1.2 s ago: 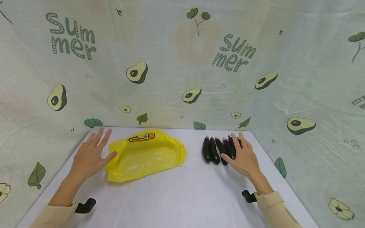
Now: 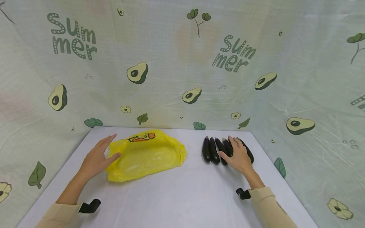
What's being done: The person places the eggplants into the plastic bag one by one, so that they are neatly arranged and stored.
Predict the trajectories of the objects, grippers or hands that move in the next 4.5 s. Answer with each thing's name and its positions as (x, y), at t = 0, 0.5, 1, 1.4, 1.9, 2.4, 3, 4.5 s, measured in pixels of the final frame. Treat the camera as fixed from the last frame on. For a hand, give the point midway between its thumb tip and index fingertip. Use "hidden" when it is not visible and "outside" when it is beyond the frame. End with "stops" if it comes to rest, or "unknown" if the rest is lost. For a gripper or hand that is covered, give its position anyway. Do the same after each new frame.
left hand: (116, 146) (116, 147) (117, 148) (118, 150) (119, 150) (119, 151) (119, 151) (120, 154)
right hand: (227, 145) (221, 145) (215, 147) (211, 148) (209, 149) (208, 151) (206, 155) (206, 157)

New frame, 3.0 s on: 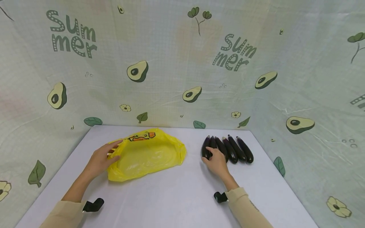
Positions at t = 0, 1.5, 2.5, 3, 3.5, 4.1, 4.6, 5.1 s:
dark purple eggplant: (205, 148) (203, 148) (201, 150) (200, 149) (200, 149) (197, 148) (190, 150) (186, 153)
left hand: (119, 150) (120, 153) (120, 154) (120, 154) (121, 153) (123, 153) (125, 152) (127, 152)
right hand: (206, 154) (206, 156) (207, 156) (207, 157) (207, 156) (205, 156) (200, 158) (196, 161)

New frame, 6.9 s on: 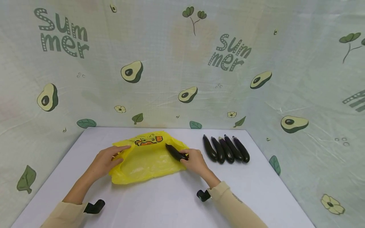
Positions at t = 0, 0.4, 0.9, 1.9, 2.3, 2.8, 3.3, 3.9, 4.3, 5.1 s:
right hand: (180, 158) (177, 156) (178, 156) (177, 153) (177, 153) (179, 153) (200, 147) (211, 152) (211, 154) (209, 157)

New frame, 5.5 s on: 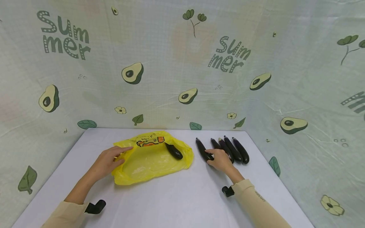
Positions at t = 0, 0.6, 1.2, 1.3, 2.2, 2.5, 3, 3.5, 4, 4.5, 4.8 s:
dark purple eggplant: (202, 150) (203, 150) (202, 151) (202, 151) (193, 150) (188, 152) (183, 155) (178, 157) (176, 159) (174, 157) (172, 155)
right hand: (208, 158) (208, 158) (207, 158) (207, 158) (199, 158) (195, 160) (190, 163) (187, 166) (185, 167) (180, 164) (178, 163)

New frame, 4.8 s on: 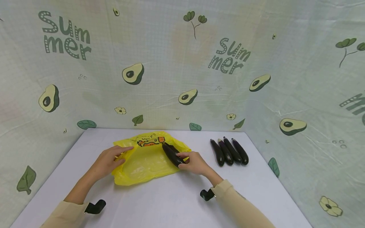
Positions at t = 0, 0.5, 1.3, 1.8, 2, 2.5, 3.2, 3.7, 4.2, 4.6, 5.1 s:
right hand: (177, 163) (174, 163) (171, 163) (169, 162) (170, 162) (171, 162) (170, 160) (170, 160) (170, 161) (176, 158) (201, 152)

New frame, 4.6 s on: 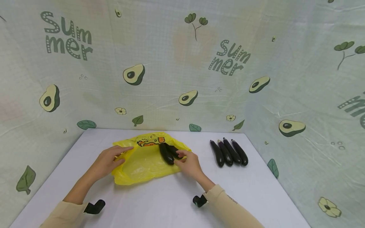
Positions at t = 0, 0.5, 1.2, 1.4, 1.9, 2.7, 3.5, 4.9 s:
dark purple eggplant: (218, 153) (218, 153) (219, 152) (218, 152) (218, 152) (212, 154) (211, 154) (205, 151)
right hand: (176, 159) (201, 152) (221, 155) (222, 156) (222, 159) (218, 161) (216, 160) (211, 159)

